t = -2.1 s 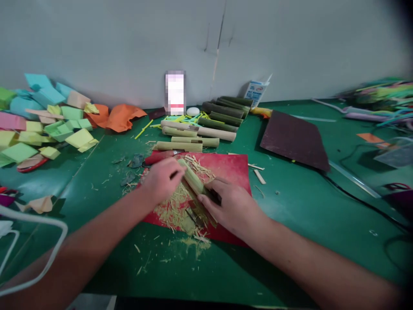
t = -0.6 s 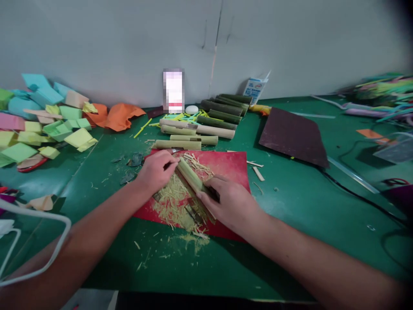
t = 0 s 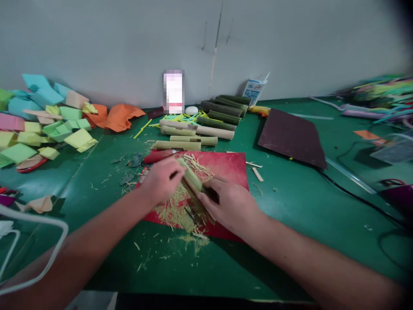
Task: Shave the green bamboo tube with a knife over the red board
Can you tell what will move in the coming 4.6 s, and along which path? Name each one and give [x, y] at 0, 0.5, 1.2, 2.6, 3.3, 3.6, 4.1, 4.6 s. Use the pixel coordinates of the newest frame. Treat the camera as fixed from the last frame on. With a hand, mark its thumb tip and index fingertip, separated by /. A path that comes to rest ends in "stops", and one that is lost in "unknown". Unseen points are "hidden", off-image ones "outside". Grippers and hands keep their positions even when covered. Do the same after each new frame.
green bamboo tube: [197, 183] [198, 183] [197, 186] [203, 176] [209, 181] [210, 182] stops
small dark sandpaper scrap: hidden hidden [196, 186] [175, 166] [177, 174] [177, 175] [179, 177] [176, 185]
left hand: [185, 172]/[186, 175] [184, 171]/[184, 175] [187, 177]/[190, 179] [175, 168]/[178, 165] [177, 176]/[177, 173] [178, 177]/[176, 175] [179, 180]/[179, 180] [171, 188]/[177, 185]
right hand: [203, 194]/[206, 195] [202, 193]/[206, 195] [202, 196]/[207, 197] [203, 185]/[203, 169] [188, 181]/[189, 176] [191, 184]/[189, 176] [191, 185]/[189, 178] [192, 191]/[188, 183]

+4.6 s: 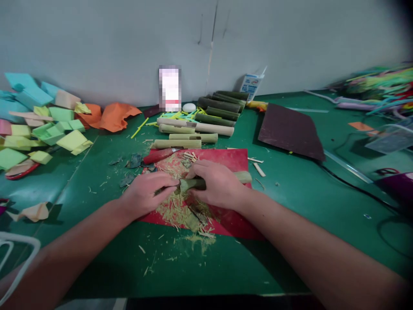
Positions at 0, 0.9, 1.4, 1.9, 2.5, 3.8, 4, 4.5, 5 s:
left hand: [173, 188]/[179, 184] [180, 185]/[182, 188] [175, 182]/[176, 183] [177, 186]/[179, 189] [178, 190]/[180, 194] [176, 192]/[180, 194] [176, 192]/[179, 192] [177, 184]/[179, 184] [172, 188]/[177, 186]

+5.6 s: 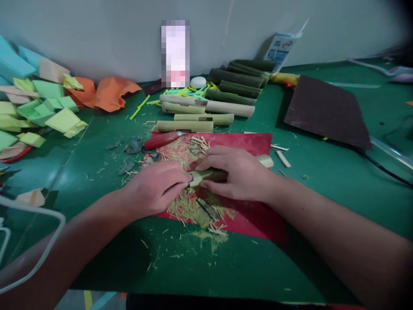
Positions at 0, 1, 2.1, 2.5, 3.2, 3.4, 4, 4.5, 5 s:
small dark sandpaper scrap: [191, 177] [190, 178] [197, 182] [180, 164] [186, 176] [187, 176] [190, 183] [193, 181] [193, 179]
left hand: [188, 182]/[191, 183] [189, 182]/[189, 186] [188, 187]/[194, 186] [174, 170]/[180, 164] [180, 178]/[186, 173] [182, 180]/[187, 175] [187, 183]/[190, 184] [185, 183]/[187, 185] [186, 184]/[186, 187]
right hand: [206, 180]/[199, 173] [207, 182]/[200, 174] [207, 184]/[199, 173] [208, 188]/[203, 172] [212, 184]/[207, 175] [212, 185]/[211, 176] stops

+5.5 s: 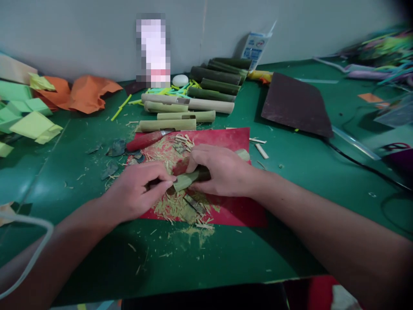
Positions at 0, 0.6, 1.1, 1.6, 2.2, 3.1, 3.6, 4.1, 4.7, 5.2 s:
small dark sandpaper scrap: [175, 181] [173, 185] [179, 182] [180, 181] [175, 177] [170, 170] [175, 177] [174, 176] [180, 178] [174, 179]
left hand: [174, 181]/[173, 184] [171, 186]/[176, 186] [174, 188]/[174, 193] [173, 188]/[174, 192] [167, 181]/[173, 178] [166, 174]/[170, 168] [170, 178]/[173, 175] [170, 178]/[172, 174] [176, 179]/[179, 182] [173, 179]/[175, 180]

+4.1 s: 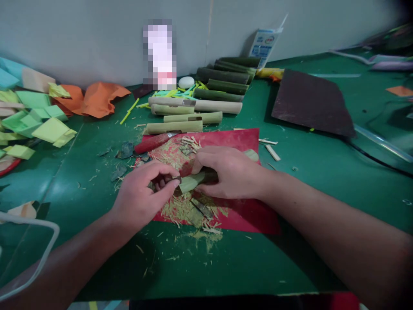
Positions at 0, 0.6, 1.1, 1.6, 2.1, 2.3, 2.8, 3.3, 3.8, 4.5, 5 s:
small dark sandpaper scrap: [179, 179] [185, 181] [179, 182] [187, 181] [179, 182] [183, 182] [181, 181] [182, 182] [181, 182] [178, 179] [176, 175]
left hand: [175, 180]/[177, 177] [180, 182]/[184, 185] [178, 182]/[180, 183] [179, 182]/[181, 186] [179, 181]/[179, 185] [180, 181]/[181, 186] [180, 181]/[180, 187] [178, 182]/[179, 185] [179, 182]/[181, 185] [176, 180]/[177, 177] [175, 179]/[177, 172]
right hand: [202, 185]/[198, 176] [201, 186]/[196, 176] [201, 186]/[197, 176] [202, 184]/[195, 175] [201, 185]/[195, 175] [201, 185]/[197, 175] [201, 184]/[198, 176] [200, 185]/[199, 175] [200, 185]/[200, 176] [200, 184]/[191, 180] [197, 186]/[189, 176]

